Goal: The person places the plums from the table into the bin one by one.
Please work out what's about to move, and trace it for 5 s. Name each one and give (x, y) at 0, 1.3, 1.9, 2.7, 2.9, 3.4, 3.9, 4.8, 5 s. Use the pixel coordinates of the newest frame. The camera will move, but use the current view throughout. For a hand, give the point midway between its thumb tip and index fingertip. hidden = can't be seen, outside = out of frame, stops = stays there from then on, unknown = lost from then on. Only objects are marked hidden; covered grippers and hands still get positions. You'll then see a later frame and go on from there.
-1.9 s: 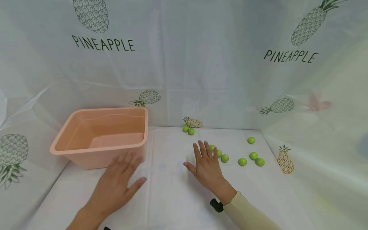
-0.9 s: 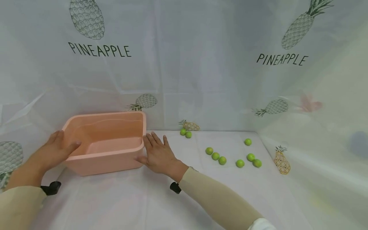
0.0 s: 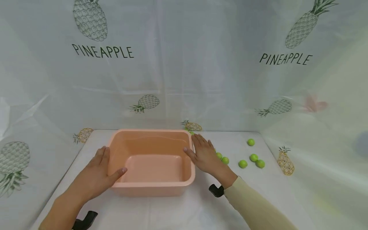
pink plastic bin: (152, 161) (158, 170) stops
green plum: (191, 133) (191, 133) (191, 133) (191, 133) (191, 133) (191, 133) (192, 134) (210, 127) (212, 127)
left hand: (113, 160) (123, 155) (120, 157) (121, 158) (121, 159) (120, 159) (120, 160) (121, 156) (123, 155)
right hand: (189, 143) (200, 150) (200, 150) (200, 131) (197, 132) (191, 133) (195, 133) (214, 128) (216, 128)

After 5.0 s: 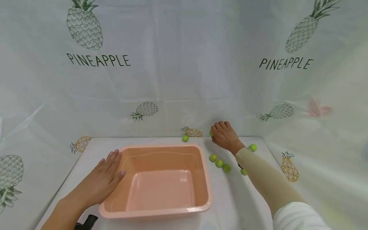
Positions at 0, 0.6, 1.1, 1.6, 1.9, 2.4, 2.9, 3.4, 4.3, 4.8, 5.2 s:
green plum: (212, 134) (216, 132) (217, 132) (216, 133) (213, 133) (200, 135) (171, 144) (145, 170) (147, 178) stops
right hand: (216, 134) (221, 132) (221, 133) (221, 133) (217, 132) (204, 135) (176, 143) (149, 169) (152, 178) stops

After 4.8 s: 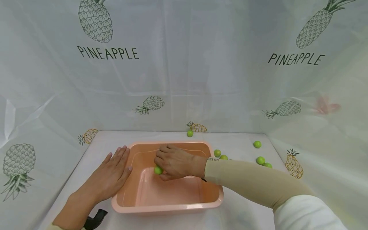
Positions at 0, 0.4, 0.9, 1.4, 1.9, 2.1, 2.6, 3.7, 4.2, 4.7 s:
green plum: (158, 170) (159, 169) (160, 171) (168, 179) stops
green plum: (190, 134) (190, 134) (190, 134) (190, 134) (190, 134) (190, 134) (190, 134) (190, 134) (208, 134) hidden
right hand: (159, 171) (160, 171) (161, 172) (161, 172) (168, 137) (184, 120) (196, 127) (194, 134) (214, 135) (228, 130)

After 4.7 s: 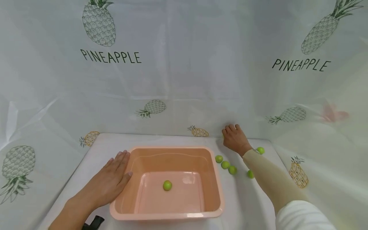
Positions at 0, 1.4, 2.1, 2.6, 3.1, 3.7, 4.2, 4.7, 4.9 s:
green plum: hidden (226, 136) (199, 135) (162, 160) (155, 173) (157, 171) (159, 185) stops
right hand: (231, 135) (231, 137) (202, 135) (163, 159) (156, 173) (157, 173) (155, 171) (162, 156) (181, 144)

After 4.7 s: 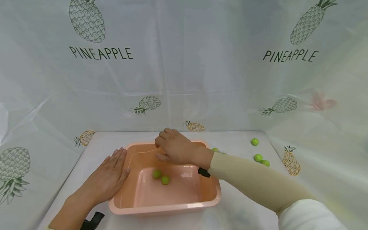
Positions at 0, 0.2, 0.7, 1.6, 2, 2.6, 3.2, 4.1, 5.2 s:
green plum: (228, 161) (228, 161) (228, 161) (229, 162) (231, 159) (236, 155) (234, 151) (226, 145) (186, 154)
right hand: (158, 151) (175, 138) (230, 145) (233, 164) (237, 162) (242, 158) (241, 154) (233, 147) (191, 156)

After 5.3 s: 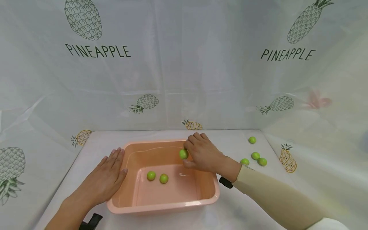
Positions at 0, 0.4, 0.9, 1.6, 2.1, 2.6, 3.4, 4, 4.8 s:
green plum: (183, 154) (180, 158) (191, 174) stops
green plum: (220, 155) (220, 155) (220, 155) (220, 155) (220, 155) (220, 155) (220, 155) (228, 150) (229, 149)
right hand: (187, 157) (183, 162) (182, 160) (190, 151) (220, 142) (224, 154) (224, 158) (233, 153) (234, 152)

